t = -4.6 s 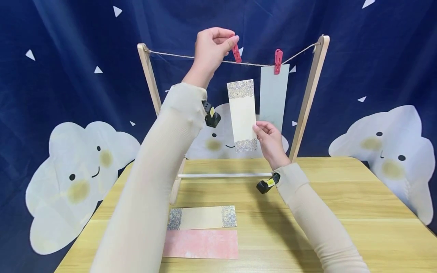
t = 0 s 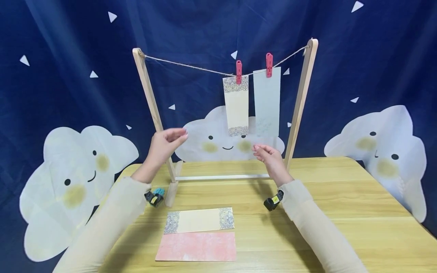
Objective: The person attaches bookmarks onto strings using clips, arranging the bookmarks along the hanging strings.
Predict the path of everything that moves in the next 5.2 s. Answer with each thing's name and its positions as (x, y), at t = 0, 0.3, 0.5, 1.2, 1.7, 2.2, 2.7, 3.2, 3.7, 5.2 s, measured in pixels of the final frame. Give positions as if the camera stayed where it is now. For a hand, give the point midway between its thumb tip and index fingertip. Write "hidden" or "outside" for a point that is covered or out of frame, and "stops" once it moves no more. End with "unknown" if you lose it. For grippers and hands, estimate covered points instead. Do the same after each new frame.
left hand: (185, 132) (173, 152) (162, 164) (150, 185) (149, 192) (149, 196) stops
right hand: (254, 147) (248, 156) (241, 165) (223, 194) (216, 205) (212, 207) (210, 212) (211, 217) stops

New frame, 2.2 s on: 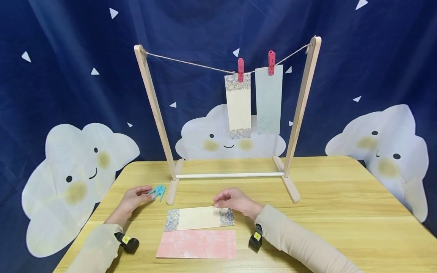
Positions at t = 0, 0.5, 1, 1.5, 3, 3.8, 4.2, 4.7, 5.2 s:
right hand: (213, 205) (211, 210) (211, 215) (213, 216) (213, 216) (216, 216) (215, 216) (215, 216) (216, 212)

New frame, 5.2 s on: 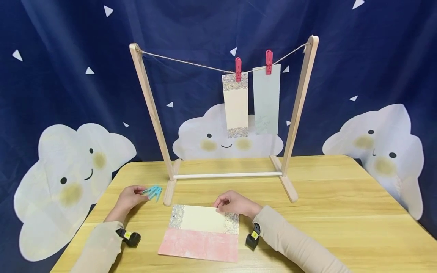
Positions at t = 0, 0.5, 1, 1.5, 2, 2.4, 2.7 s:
beige bookmark with patterned ends: (204, 219) (208, 216) (209, 189) (212, 162) (209, 145) (210, 133) (210, 125)
blue clothespin: (151, 190) (150, 188) (149, 178) (162, 147) (179, 98) (192, 63) (198, 54)
left hand: (145, 196) (142, 187) (143, 172) (158, 138) (177, 88) (190, 51) (196, 42)
right hand: (214, 213) (220, 210) (224, 191) (225, 172) (220, 157) (221, 146) (221, 139)

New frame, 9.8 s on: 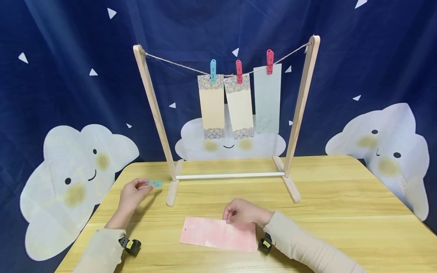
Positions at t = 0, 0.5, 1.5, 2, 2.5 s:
pink bookmark: (218, 234) (216, 195) (203, 154) (197, 145) (194, 135)
blue clothespin: (154, 184) (157, 164) (186, 100) (185, 73) (182, 58)
left hand: (148, 184) (151, 161) (180, 91) (180, 63) (178, 45)
right hand: (225, 224) (226, 193) (214, 160) (210, 151) (206, 142)

